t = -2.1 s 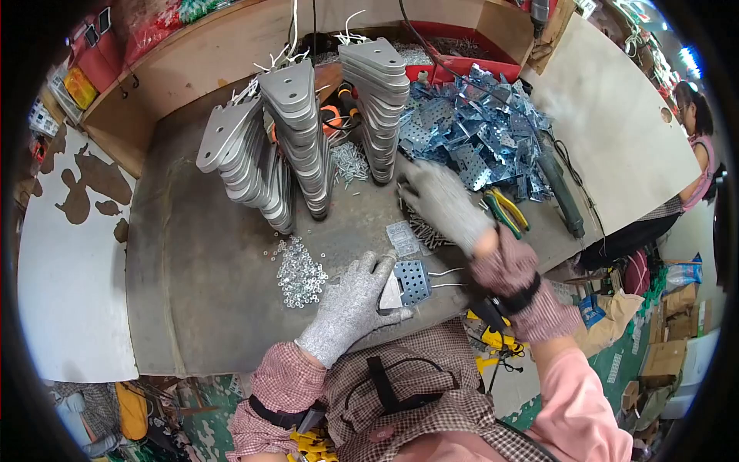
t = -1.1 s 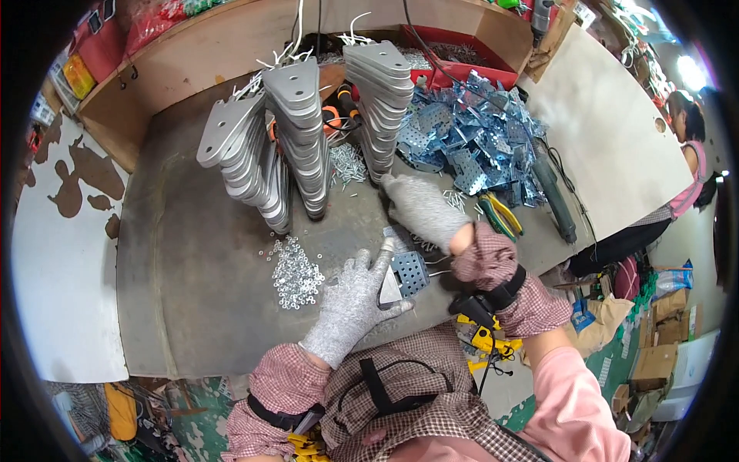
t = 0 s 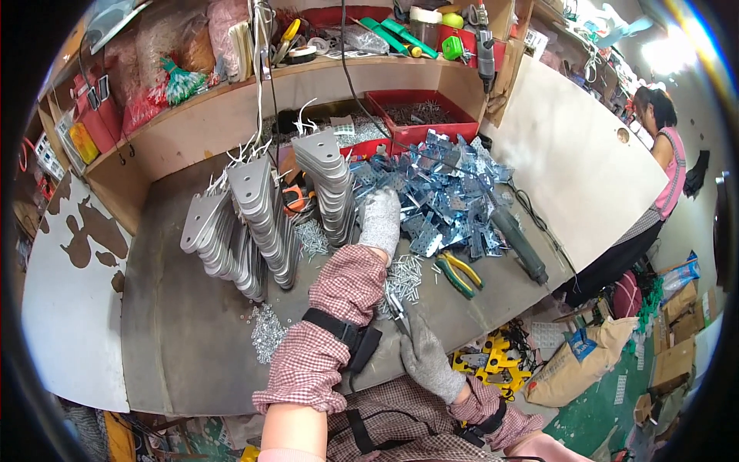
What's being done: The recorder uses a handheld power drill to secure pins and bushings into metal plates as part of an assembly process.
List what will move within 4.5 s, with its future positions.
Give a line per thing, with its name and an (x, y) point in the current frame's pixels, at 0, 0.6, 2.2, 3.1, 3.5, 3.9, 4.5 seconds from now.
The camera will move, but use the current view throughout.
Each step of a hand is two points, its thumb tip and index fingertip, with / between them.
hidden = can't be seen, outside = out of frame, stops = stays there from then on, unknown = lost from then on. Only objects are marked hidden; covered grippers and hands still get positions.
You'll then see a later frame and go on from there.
triangular metal plate with perforated bracket and white cord: (400, 316) (368, 344) (350, 344) (349, 351) (353, 350) (353, 347) (358, 352)
dark green power drill: (518, 243) (518, 243) (499, 251) (428, 289) (426, 296) stops
blue perforated metal bracket: hidden (356, 328) (339, 328) (339, 338) (344, 339) stops
left hand: (389, 216)/(382, 183) (344, 339)/(339, 303) (370, 371)/(337, 339) (375, 377)/(347, 349) (373, 378)/(348, 343) (373, 378)/(340, 342) (310, 340)/(308, 332)
right hand: (407, 337)/(410, 302) (378, 347)/(375, 311) (525, 248)/(509, 224) (472, 284)/(454, 263) (464, 280)/(452, 273) (461, 279)/(448, 271) (463, 277)/(446, 268)

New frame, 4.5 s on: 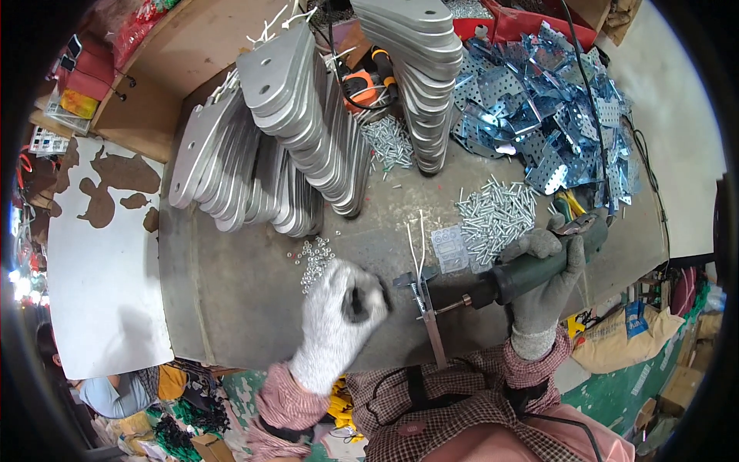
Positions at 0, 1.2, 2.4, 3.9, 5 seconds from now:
triangular metal plate with perforated bracket and white cord: (430, 318) (428, 321) (427, 318) (416, 310) (417, 313)
blue perforated metal bracket: (415, 292) hidden hidden (401, 297) (416, 319)
left hand: (367, 295)/(365, 286) (429, 338)/(415, 320) (428, 331)/(420, 320) (419, 333)/(397, 315) (442, 347)/(419, 303)
right hand: (580, 238)/(563, 220) (580, 240)/(564, 227) (570, 238)/(557, 236) (552, 232)/(539, 219) (560, 233)/(543, 213)

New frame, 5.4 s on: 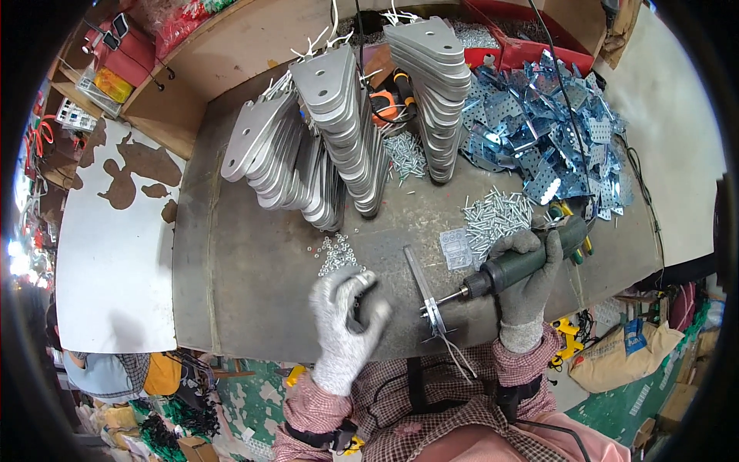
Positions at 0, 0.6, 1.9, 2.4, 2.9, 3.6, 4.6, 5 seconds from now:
triangular metal plate with perforated bracket and white cord: (428, 300) (428, 300) (428, 300) (429, 304) (435, 302) (435, 304) (473, 322) (466, 359)
dark green power drill: (525, 260) (525, 260) (522, 262) (521, 264) (532, 267) (534, 254) (622, 237) (622, 237)
blue perforated metal bracket: (428, 319) (428, 319) (430, 321) (430, 322) (436, 323) hidden (448, 315) hidden
left hand: (395, 311)/(377, 278) (396, 305)/(392, 296) (420, 317)/(415, 315) (422, 311)/(430, 299) (419, 312)/(430, 308) (418, 312)/(423, 299) (452, 359)/(418, 306) (449, 375)/(440, 326)
right hand: (555, 234)/(539, 221) (554, 233)/(540, 220) (553, 235)/(539, 229) (554, 236)/(541, 233) (566, 244)/(549, 243) (557, 246)/(540, 231) (436, 357)/(452, 281) (449, 388)/(445, 299)

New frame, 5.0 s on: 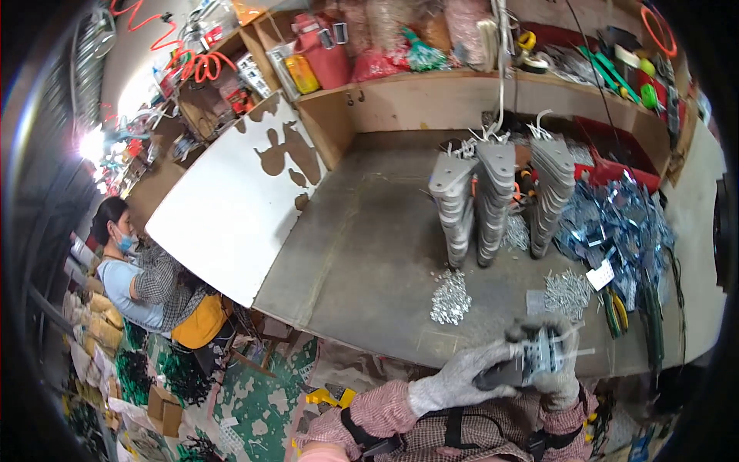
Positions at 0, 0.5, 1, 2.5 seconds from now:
triangular metal plate with perforated bracket and white cord: (533, 357) (307, 212) (311, 206) (311, 206)
triangular metal plate with white cord: (449, 172) (449, 172) (449, 172) (507, 346)
left hand: (505, 392)/(513, 345) (319, 227)/(302, 215) (359, 178)/(350, 163) (512, 370)/(521, 315)
right hand: (520, 372)/(528, 315) (517, 338)/(523, 309) (511, 330)/(509, 320) (564, 293)/(566, 284)

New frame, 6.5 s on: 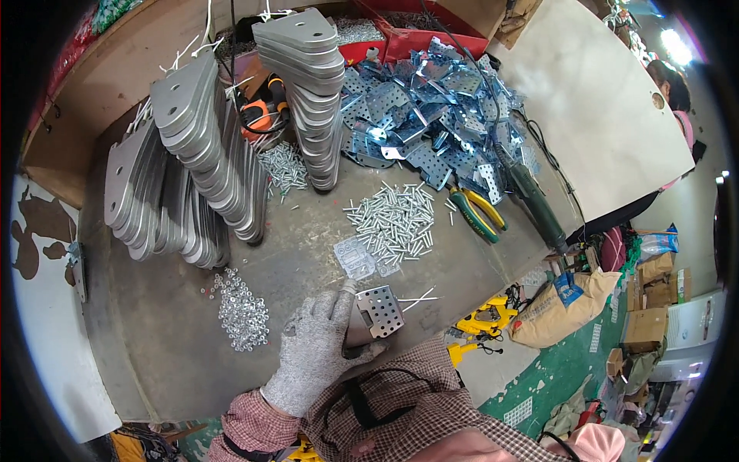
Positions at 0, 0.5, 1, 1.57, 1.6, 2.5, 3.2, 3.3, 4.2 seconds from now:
triangular metal plate with white cord: (360, 320) (359, 320) (358, 319) (353, 313) (357, 313) (355, 319) (356, 307) (357, 308) (434, 291)
blue perforated metal bracket: (380, 310) (377, 309) (375, 306) (375, 298) (379, 298) (375, 292) (374, 286) (376, 287) (436, 276)
blue perforated metal bracket: hidden hidden (439, 174) (427, 206) (415, 212) (395, 226) (395, 226) (395, 226) (349, 265)
left hand: (380, 349)/(346, 281) (378, 351)/(344, 282) (377, 346)/(344, 275) (378, 340)/(347, 269) (379, 341)/(349, 269) (378, 341)/(362, 271) (379, 330)/(348, 262) (380, 331)/(349, 263) (322, 287)/(319, 250)

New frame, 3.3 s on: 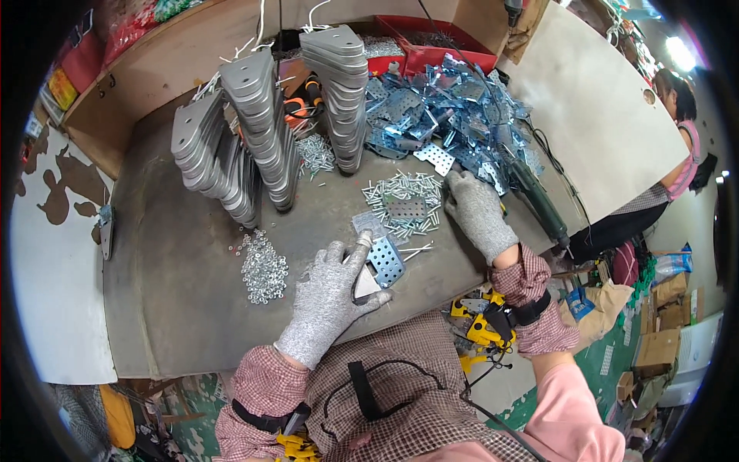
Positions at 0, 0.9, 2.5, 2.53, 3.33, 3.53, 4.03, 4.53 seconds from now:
dark green power drill: (538, 201) (538, 201) (538, 201) (527, 180) (452, 225) (449, 226) (446, 226) (442, 226)
triangular metal plate with white cord: (367, 277) (438, 269) (354, 287) (359, 287) (352, 293) (354, 293) (360, 293) (360, 293)
blue perforated metal bracket: (386, 261) (442, 257) (354, 267) (359, 266) (348, 271) stops
blue perforated metal bracket: (406, 209) (363, 238) (337, 266) (342, 265) (334, 271) (334, 271) stops
left hand: (387, 301)/(363, 234) (338, 248)/(338, 214) (375, 323)/(337, 278) (376, 324)/(338, 278) (372, 330)/(336, 282) (373, 329)/(336, 283) (324, 301)/(289, 261) (302, 283)/(298, 262)
right hand: (453, 198)/(455, 185) (431, 289)/(449, 254) (524, 197)/(534, 177) (527, 199)/(538, 177) (490, 205)/(470, 193) (486, 203)/(469, 194) (482, 202)/(464, 188) (479, 201)/(460, 190)

